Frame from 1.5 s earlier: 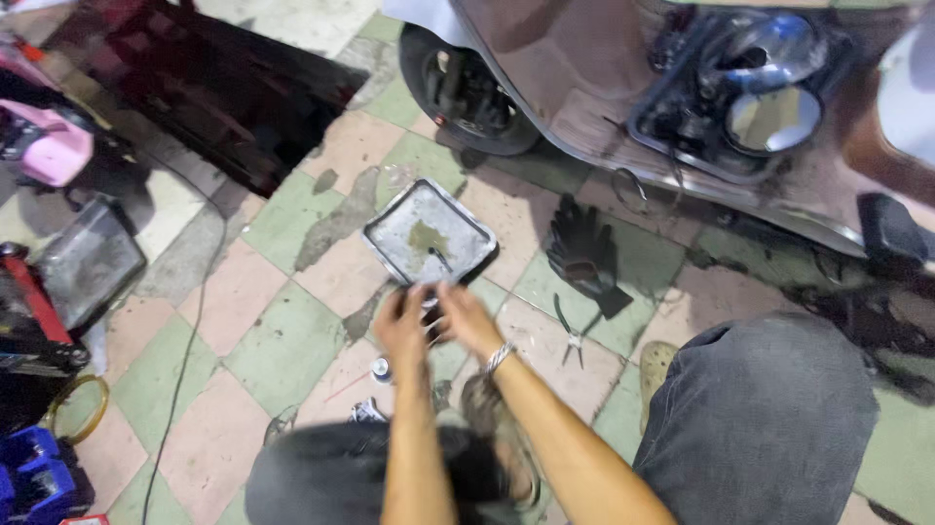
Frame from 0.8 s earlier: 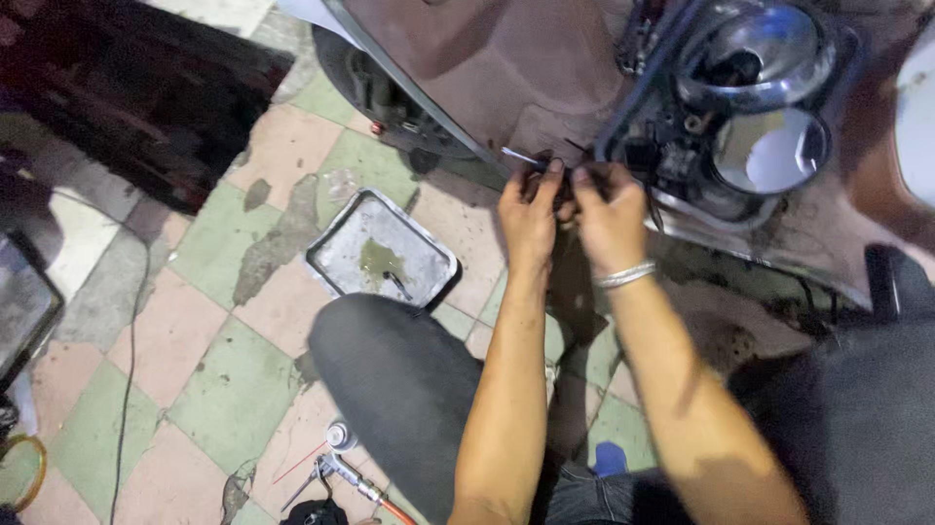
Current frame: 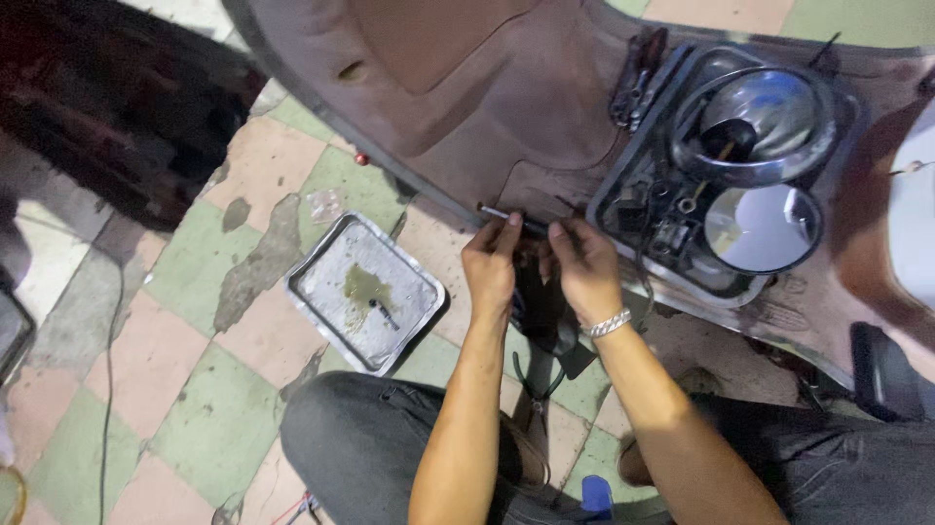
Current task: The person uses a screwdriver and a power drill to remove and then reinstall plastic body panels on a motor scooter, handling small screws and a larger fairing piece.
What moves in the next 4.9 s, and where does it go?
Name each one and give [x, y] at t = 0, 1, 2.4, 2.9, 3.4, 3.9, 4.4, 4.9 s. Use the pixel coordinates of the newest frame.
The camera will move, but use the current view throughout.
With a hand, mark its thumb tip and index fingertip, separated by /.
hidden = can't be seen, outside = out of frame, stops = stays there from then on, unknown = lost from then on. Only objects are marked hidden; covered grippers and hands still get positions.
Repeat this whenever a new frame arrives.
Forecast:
black-handled screwdriver: [532, 226] [543, 216] [838, 247] [888, 275] [907, 267] [831, 240] [548, 232] [512, 226]
metal tray holding mirrors and parts: [730, 175] [730, 175] [743, 176] [738, 180] [751, 188] [736, 186] stops
silver combination wrench: [625, 90] [625, 90] [625, 90] [625, 90] [609, 130] [601, 143] [590, 148] [590, 148]
left hand: [516, 218]/[523, 223] [514, 215]/[528, 213] [679, 165]/[674, 141] [621, 165]/[626, 150] [629, 201]/[627, 191] [587, 222]/[572, 210] [525, 225]/[534, 225] [490, 215]/[500, 223]
right hand: [551, 226]/[545, 236] [563, 220]/[561, 217] [815, 267]/[841, 241] [884, 303]/[849, 292] [901, 296]/[861, 295] [814, 273]/[810, 264] [557, 243]/[563, 239] [523, 231]/[522, 231]

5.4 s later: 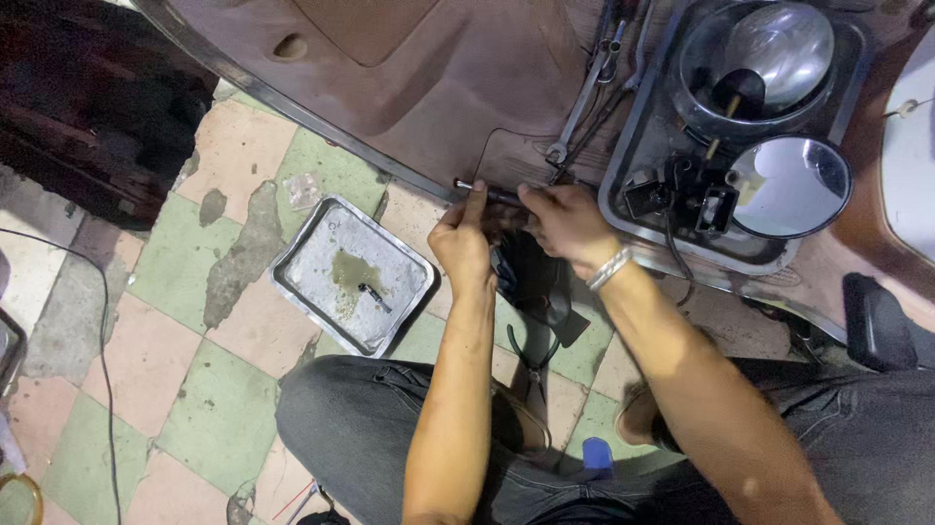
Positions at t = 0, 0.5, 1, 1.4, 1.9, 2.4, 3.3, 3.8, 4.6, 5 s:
black-handled screwdriver: [501, 197] [506, 191] [517, 196] [503, 191] [505, 198] [505, 192] [515, 201] stops
left hand: [480, 185]/[490, 198] [485, 190]/[501, 203] [445, 171]/[446, 175] [447, 168]/[452, 178] [438, 180]/[442, 173] [441, 183]/[445, 177] [490, 187]/[502, 208] [505, 184]/[514, 205] stops
right hand: [522, 188]/[526, 214] [520, 187]/[530, 206] [517, 186]/[518, 211] [501, 191]/[519, 208] [503, 202]/[506, 213] [497, 203]/[505, 196] [538, 187]/[535, 213] [529, 199]/[535, 190] [536, 190]/[543, 197] [532, 195]/[543, 198]

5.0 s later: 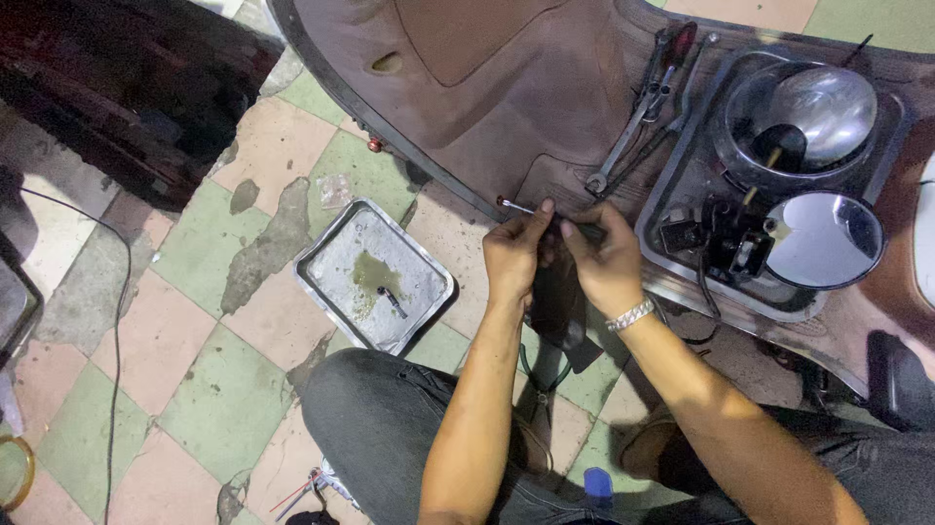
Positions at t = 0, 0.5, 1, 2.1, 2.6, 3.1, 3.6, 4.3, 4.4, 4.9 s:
black-handled screwdriver: [555, 219] [555, 218] [555, 216] [549, 217] [559, 209] [637, 192] [705, 190] [574, 155] [515, 140] [449, 118]
left hand: [548, 204]/[550, 232] [550, 205]/[552, 232] [550, 204]/[552, 229] [526, 210]/[519, 214] [508, 195]/[507, 186] [505, 186]/[502, 178] [529, 184]/[519, 183] [535, 180]/[553, 151] [485, 132]/[496, 123] [408, 106]/[423, 80]
right hand: [568, 220]/[577, 225] [576, 213]/[572, 230] [578, 214]/[574, 234] [575, 217]/[568, 221] [573, 225]/[575, 210] [665, 202]/[674, 184] [750, 206]/[746, 197] [610, 183]/[629, 156] [537, 180]/[540, 140] [470, 139]/[469, 114]

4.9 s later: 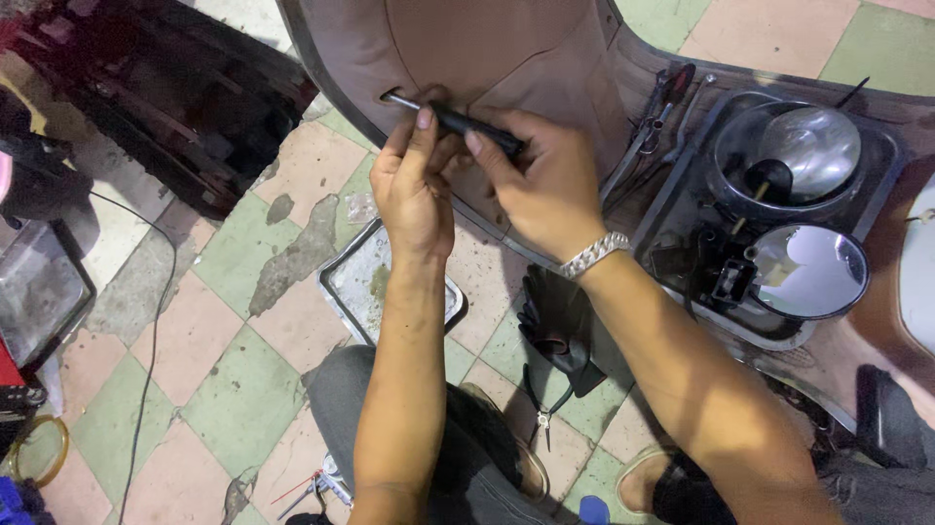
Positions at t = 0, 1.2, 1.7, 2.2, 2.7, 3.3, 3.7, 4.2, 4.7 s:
black-handled screwdriver: [457, 124] [455, 96] [483, 123] [481, 112] [483, 116] [476, 105] [480, 99] stops
left hand: [424, 110]/[440, 92] [423, 98]/[466, 104] [446, 105]/[474, 116] [450, 104]/[476, 114] [456, 107]/[478, 107] [466, 105]/[481, 104] [459, 114]/[467, 93] [457, 97]/[465, 85] [460, 101]/[461, 82]
right hand: [472, 141]/[475, 122] [457, 114]/[478, 126] [486, 104]/[496, 156] [517, 93]/[519, 136] [518, 112]/[520, 115] [487, 116]/[494, 96] [493, 111]/[513, 80] [465, 115]/[474, 99] [479, 78]/[508, 53]

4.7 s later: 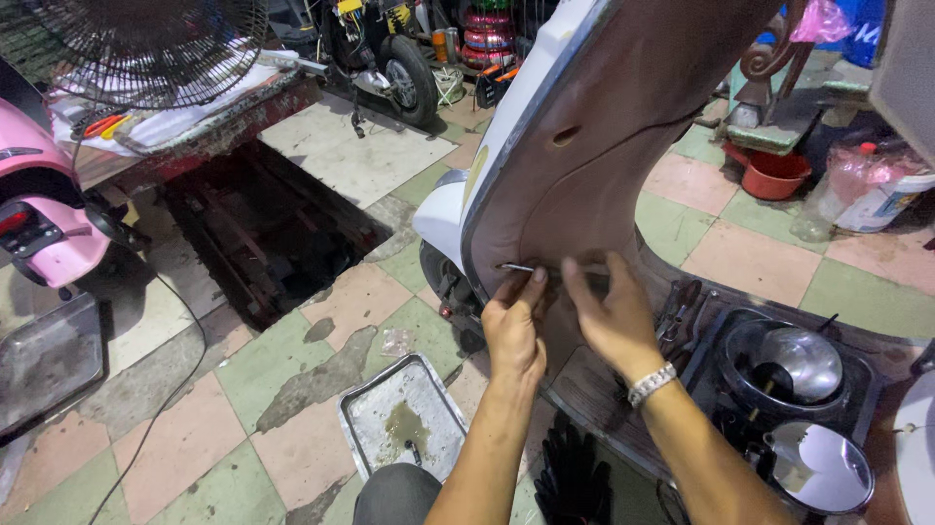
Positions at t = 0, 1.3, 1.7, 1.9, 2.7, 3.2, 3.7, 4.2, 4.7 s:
black-handled screwdriver: [558, 274] [554, 282] [627, 329] [730, 409] [918, 327] outside hidden outside outside
white handlebar fairing with speedometer: hidden hidden hidden hidden [746, 38] outside outside outside outside
left hand: [540, 275]/[540, 264] [514, 298]/[496, 281] [561, 304]/[552, 313] [661, 341]/[656, 328] [864, 270]/[859, 256] unknown
right hand: [564, 263]/[582, 254] [557, 284]/[560, 275] [629, 334]/[631, 322] [721, 405]/[721, 394] outside/[922, 314] outside unknown

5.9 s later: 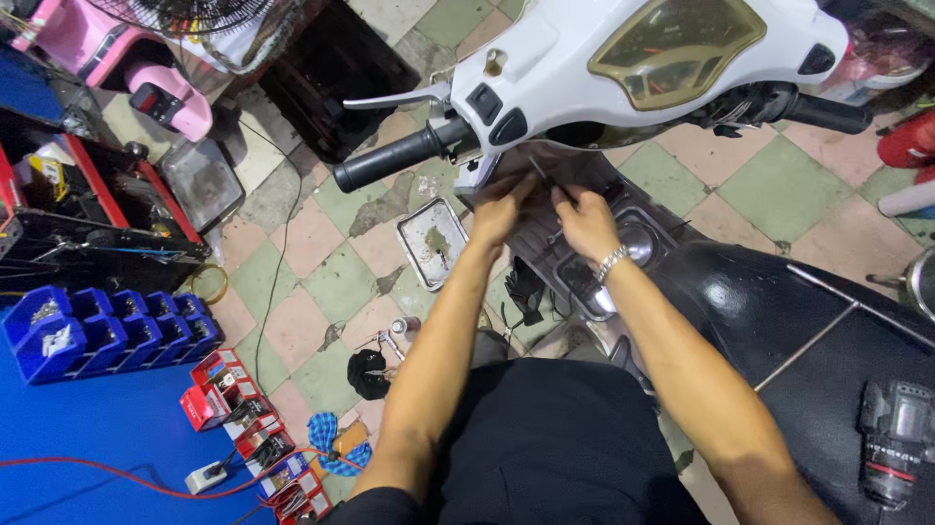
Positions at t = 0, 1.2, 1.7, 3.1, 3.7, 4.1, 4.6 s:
black-handled screwdriver: [552, 185] [550, 176] [544, 169] [739, 254] [858, 320] [847, 335] [847, 335]
cordless power drill: [897, 435] [897, 435] [897, 435] [897, 435] outside outside [729, 328]
left hand: [531, 183]/[531, 180] [525, 159]/[525, 162] [521, 154]/[513, 150] [711, 276]/[699, 285] [797, 350]/[788, 318] [772, 329]/[756, 315] [598, 266]/[610, 264]
right hand: [555, 190]/[554, 192] [550, 176]/[546, 195] [549, 164]/[540, 190] [856, 348]/[877, 355] outside/[925, 403] outside [691, 353]/[703, 326]

